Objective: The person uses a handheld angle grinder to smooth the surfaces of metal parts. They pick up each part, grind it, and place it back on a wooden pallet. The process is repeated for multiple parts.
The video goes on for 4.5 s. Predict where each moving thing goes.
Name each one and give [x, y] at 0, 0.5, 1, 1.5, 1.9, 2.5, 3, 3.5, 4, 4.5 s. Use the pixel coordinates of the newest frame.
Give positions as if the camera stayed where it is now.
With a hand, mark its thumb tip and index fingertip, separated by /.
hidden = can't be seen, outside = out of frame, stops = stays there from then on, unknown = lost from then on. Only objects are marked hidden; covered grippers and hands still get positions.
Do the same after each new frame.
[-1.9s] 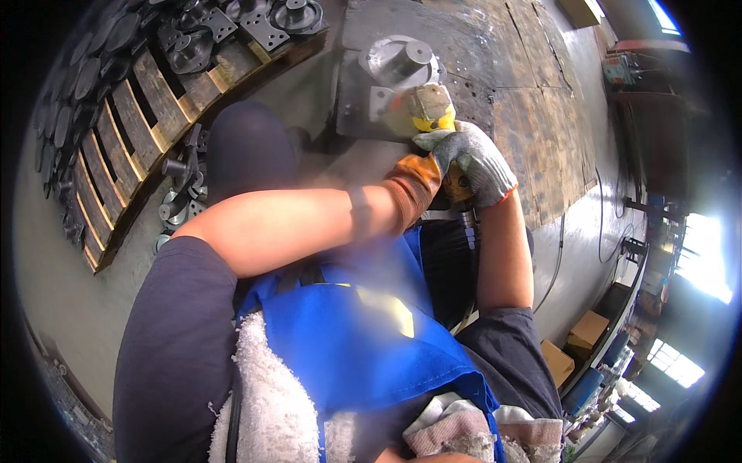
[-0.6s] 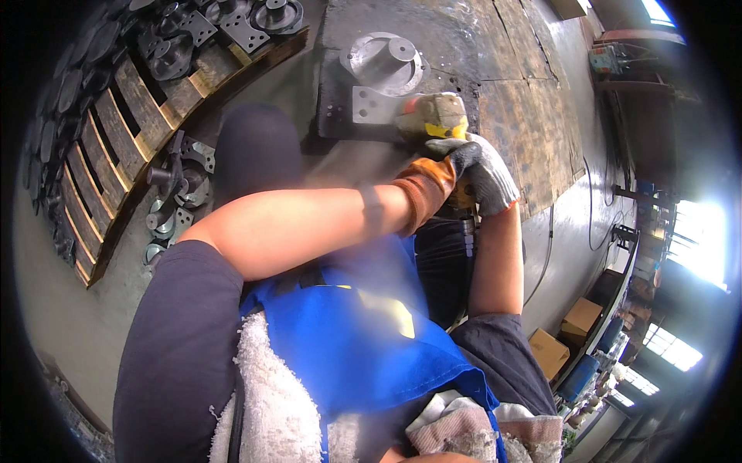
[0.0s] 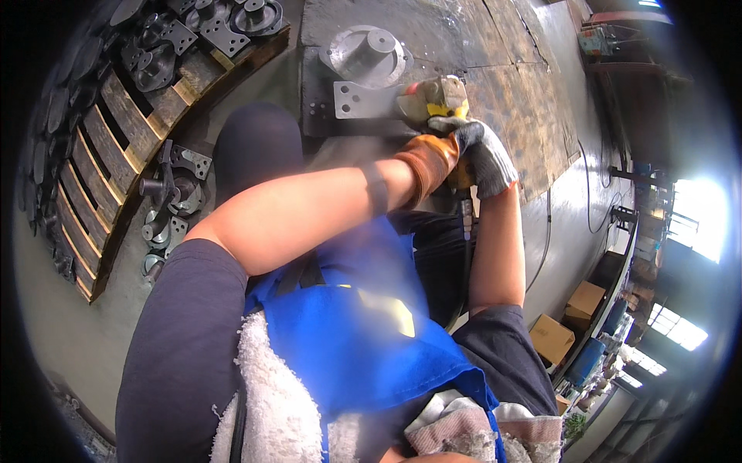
yellow pneumatic angle grinder: [452, 125] [461, 142] [460, 147] [402, 132] [404, 129] [409, 131] [434, 124] [529, 136] [542, 144] [532, 145]
metal bracket with round hub and drilled plate: [368, 72] [368, 72] [368, 72] [368, 72] [368, 72] [368, 72] [368, 72] [368, 72] [369, 75] [399, 85]
left hand: [467, 150]/[452, 138] [457, 190]/[465, 169] [438, 190]/[451, 173] [424, 161]/[425, 152] [420, 160]/[420, 142] [428, 160]/[423, 152] [443, 140]/[429, 142] [454, 95]/[433, 89] [371, 50]/[347, 31] [380, 77]/[389, 34]
right hand: [443, 136]/[432, 126] [451, 158]/[441, 146] [438, 166]/[433, 155] [386, 153]/[380, 141] [386, 148]/[384, 134] [391, 146]/[392, 142] [416, 147]/[414, 131] [542, 130]/[523, 116] [560, 129]/[552, 117] [542, 128]/[531, 119]

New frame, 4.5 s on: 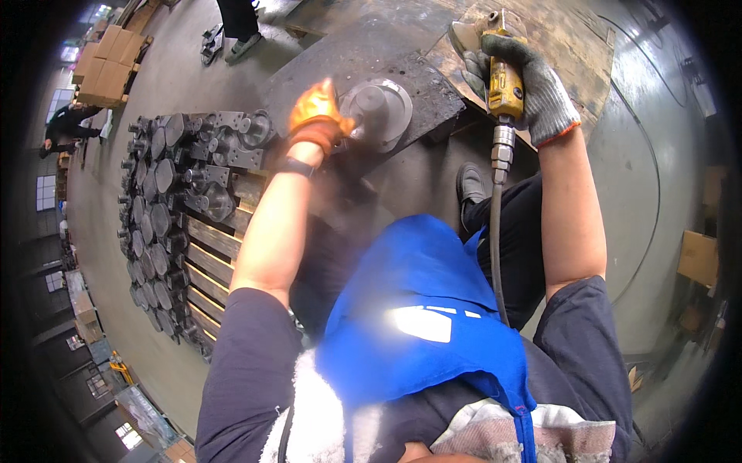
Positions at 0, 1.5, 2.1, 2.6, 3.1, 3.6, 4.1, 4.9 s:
yellow pneumatic angle grinder: [503, 67] [464, 105] [448, 104] [458, 136] [439, 146] [406, 148] [456, 138] [468, 88]
left hand: [352, 117]/[328, 82] [480, 156]/[485, 119] [474, 155]/[476, 134] [486, 201]/[493, 169] [477, 203]/[478, 171] [432, 196]/[426, 183] [477, 184]/[473, 174] [442, 108]/[413, 100]
right hand: [491, 43]/[480, 43] [456, 115]/[443, 121] [434, 115]/[431, 119] [430, 149]/[429, 152] [401, 164]/[404, 168] [371, 163]/[371, 166] [425, 150]/[423, 146] [456, 86]/[454, 91]

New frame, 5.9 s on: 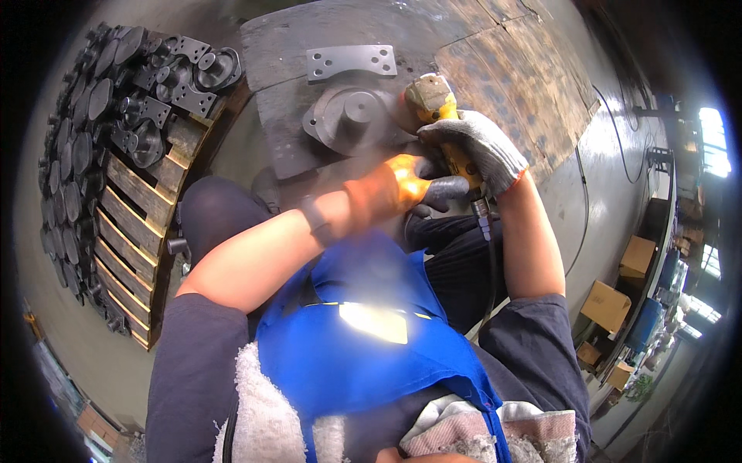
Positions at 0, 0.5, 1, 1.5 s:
yellow pneumatic angle grinder: [448, 127] [435, 118] [445, 154] [392, 196]
left hand: [450, 202]/[455, 183] [450, 196]/[460, 177] [444, 227]/[454, 215] [411, 252]/[429, 228]
right hand: [427, 142]/[425, 138] [417, 129]/[419, 130] [427, 164]/[424, 158] [385, 213]/[380, 200]

